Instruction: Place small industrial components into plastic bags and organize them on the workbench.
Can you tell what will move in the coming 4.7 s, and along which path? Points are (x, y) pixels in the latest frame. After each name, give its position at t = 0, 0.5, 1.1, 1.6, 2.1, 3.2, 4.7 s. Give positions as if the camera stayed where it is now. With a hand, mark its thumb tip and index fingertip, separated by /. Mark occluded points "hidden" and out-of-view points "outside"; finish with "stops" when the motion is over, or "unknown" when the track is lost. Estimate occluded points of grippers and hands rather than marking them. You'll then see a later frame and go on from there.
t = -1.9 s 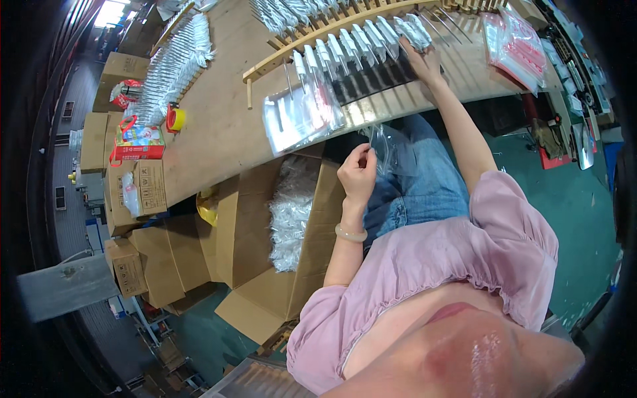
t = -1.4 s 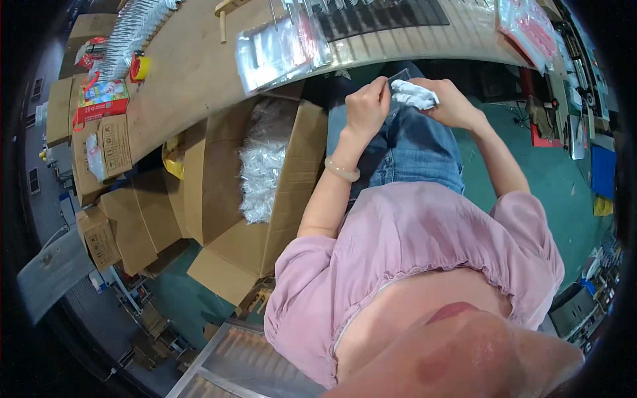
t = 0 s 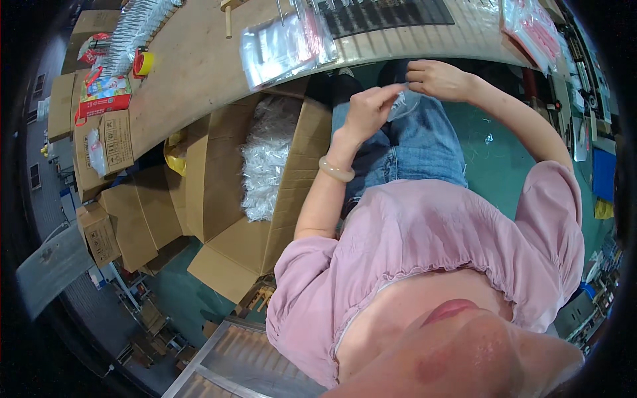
clear zip bag: (403, 102) (379, 92) (357, 107) (362, 124) (335, 128) hidden hidden
bunch of white metal parts: (400, 103) (380, 97) (356, 111) (361, 127) (335, 135) hidden hidden
clear zip bag: hidden hidden hidden hidden hidden (325, 94) (381, 88)
left hand: (400, 99)/(399, 92) (358, 95)/(354, 80) (336, 106)/(336, 101) (351, 115)/(352, 114) (307, 128)/(307, 127) (325, 106)/(321, 101) (358, 86)/(355, 84)
right hand: (425, 87)/(414, 84) (408, 83)/(404, 78) (387, 105)/(389, 103) (359, 115)/(360, 110) (375, 104)/(376, 102) (346, 92)/(343, 94) outside

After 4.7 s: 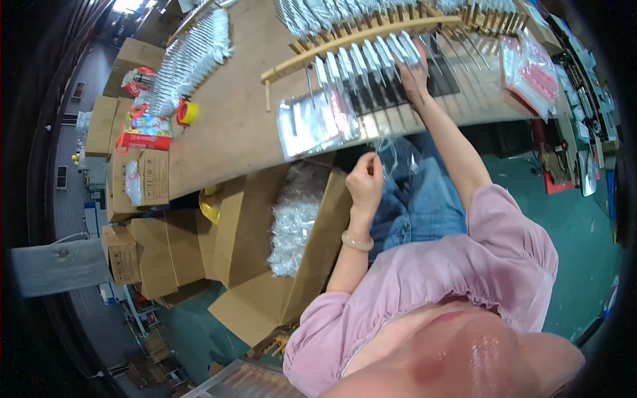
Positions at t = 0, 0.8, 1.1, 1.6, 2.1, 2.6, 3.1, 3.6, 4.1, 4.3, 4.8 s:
clear zip bag: (396, 159) (393, 158) (404, 149) (411, 158) (416, 158) (408, 167) (389, 166) (381, 181) (376, 190) (359, 196) hidden
bunch of white metal parts: (403, 49) (425, 83) (419, 161) (413, 156) (415, 160) (407, 170) (389, 170) (380, 186) (375, 195) (357, 202) hidden
left hand: (376, 158)/(374, 156) (385, 159)/(384, 154) (395, 155)/(394, 151) (402, 156)/(402, 153) (406, 152)/(406, 148) (402, 174)/(402, 168) (369, 166)/(365, 156) (363, 177)/(366, 177) (361, 182)/(363, 182) (333, 189)/(335, 190) (314, 117)/(309, 115)
right hand: (392, 57)/(407, 40) (425, 93)/(427, 74) (429, 158)/(413, 144) (425, 169)/(410, 153) (431, 162)/(412, 148) (429, 154)/(418, 152) (414, 149)/(412, 145) (401, 169)/(402, 166) (381, 181)/(381, 177) (386, 174)/(387, 171) (377, 169)/(379, 167)

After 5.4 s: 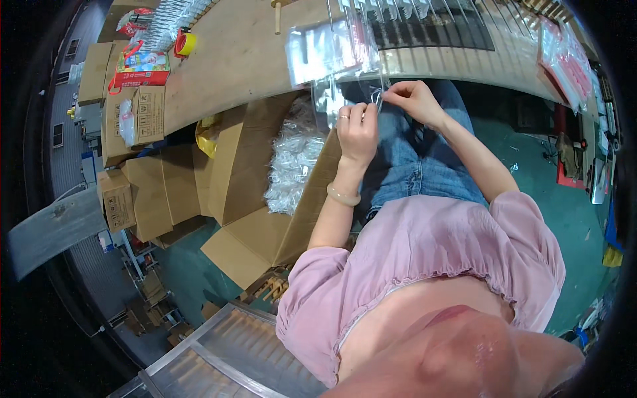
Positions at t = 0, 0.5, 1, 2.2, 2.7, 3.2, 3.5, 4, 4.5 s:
clear zip bag: (346, 101) (360, 102) (402, 99) (384, 105) (411, 115) (423, 109) (422, 106) (420, 108) (409, 110)
bunch of white metal parts: (414, 8) (414, 8) (414, 8) (434, 35) (421, 107) (425, 107) (423, 106) (420, 110) (409, 112)
left hand: (374, 110)/(374, 107) (394, 112)/(391, 106) (397, 94)/(399, 94) (376, 101)/(373, 97) (404, 102)/(405, 99) (410, 97)/(410, 95) (411, 97)/(411, 94) (407, 96)/(406, 93) (394, 119)/(395, 112)
right hand: (384, 97)/(384, 99) (394, 101)/(397, 105) (405, 93)/(404, 92) (419, 45)/(429, 28) (433, 121)/(416, 105) (439, 108)/(424, 94) (440, 107)/(435, 96) (432, 107)/(428, 97) (439, 104)/(429, 101)

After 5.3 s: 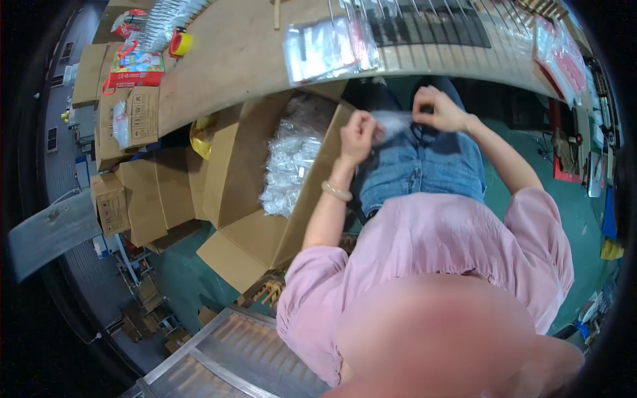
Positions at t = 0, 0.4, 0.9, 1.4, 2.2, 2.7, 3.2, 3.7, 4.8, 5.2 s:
clear zip bag: (392, 124) (386, 136) (309, 141) hidden hidden hidden hidden hidden hidden hidden
bunch of white metal parts: (392, 127) (387, 140) (312, 152) hidden hidden hidden hidden hidden hidden hidden
clear zip bag: hidden hidden hidden (326, 52) (392, 103) (398, 99) (386, 94) (376, 107) (403, 112) (411, 101)
bunch of white metal parts: outside outside outside outside outside outside outside outside (403, 103) (411, 100)
left hand: (372, 119)/(374, 122) (381, 125)/(383, 127) (278, 137)/(279, 138) (334, 44)/(333, 43) (395, 101)/(392, 96) (391, 93)/(398, 98) (369, 95)/(365, 93) (363, 113)/(360, 111) (393, 98)/(394, 94) (398, 94)/(399, 91)
right hand: (417, 118)/(417, 114) (390, 126)/(393, 123) (414, 107)/(417, 104) (387, 119)/(387, 117) (387, 92)/(394, 100) (394, 90)/(400, 100) (407, 102)/(405, 87) outside (419, 110)/(399, 92) (425, 103)/(410, 88)

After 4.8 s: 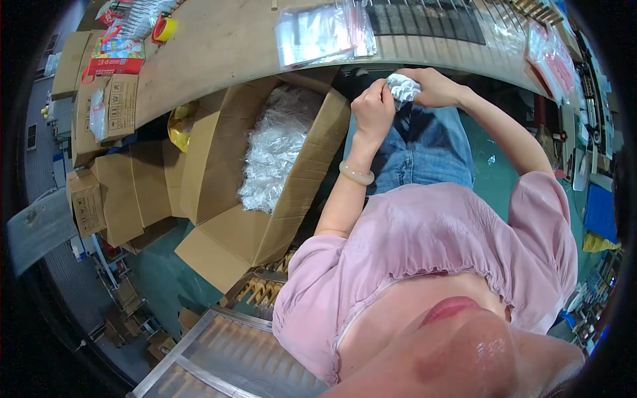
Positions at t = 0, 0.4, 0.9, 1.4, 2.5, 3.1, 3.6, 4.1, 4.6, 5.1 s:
clear zip bag: (396, 99) (403, 89) (412, 99) (416, 100) (410, 97) (386, 97) (383, 97) (376, 101) (378, 110) (375, 123)
bunch of white metal parts: (402, 88) (408, 87) (416, 96) (419, 99) (413, 97) (390, 97) (387, 98) (379, 103) (379, 112) (379, 124)
left hand: (386, 85)/(387, 82) (392, 81)/(392, 79) (401, 89)/(402, 87) (405, 88)/(405, 86) (394, 114)/(395, 108) (369, 104)/(370, 100) (369, 110)/(370, 104) (354, 101)/(350, 88) (359, 107)/(358, 104) (371, 113)/(373, 114)
right hand: (412, 98)/(392, 80) (417, 92)/(402, 77) (426, 109)/(418, 94) (427, 98)/(424, 85) (434, 94)/(429, 91) (416, 95)/(403, 88) (413, 96)/(397, 90) (403, 87)/(403, 83) (406, 101)/(406, 99) (380, 115)/(381, 110)

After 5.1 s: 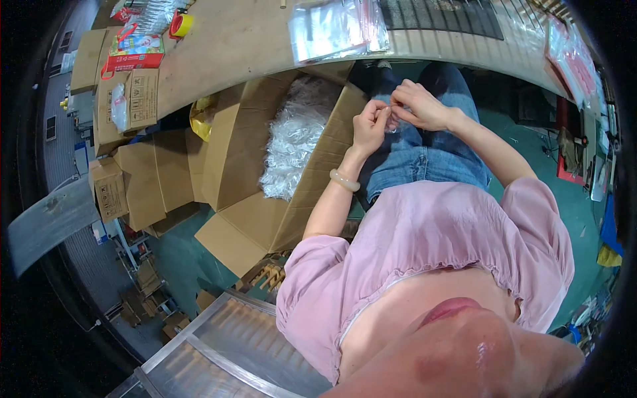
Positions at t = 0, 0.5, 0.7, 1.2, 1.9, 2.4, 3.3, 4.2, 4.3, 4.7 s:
clear zip bag: (392, 119) (303, 124) hidden hidden hidden hidden hidden hidden hidden hidden
bunch of white metal parts: (392, 122) (307, 135) hidden hidden hidden hidden hidden hidden hidden hidden
clear zip bag: hidden hidden (339, 28) (362, 68) (384, 86) (402, 84) (380, 93) (367, 82) (373, 84) (400, 86)
bunch of white metal parts: hidden hidden hidden hidden hidden hidden outside (403, 47) (400, 58) (412, 86)
left hand: (388, 109)/(390, 110) (274, 113)/(272, 111) (323, 48)/(312, 42) (361, 73)/(357, 68) (373, 79)/(366, 71) (392, 76)/(396, 75) (357, 94)/(356, 94) (355, 79)/(355, 75) (364, 72)/(362, 67) (388, 76)/(389, 74)
right hand: (397, 111)/(397, 107) (433, 94)/(436, 95) (407, 102)/(410, 100) (398, 75)/(395, 79) (394, 79)/(396, 85) (400, 72)/(402, 82) outside (376, 59)/(385, 42) (382, 79)/(385, 59) (420, 104)/(409, 86)

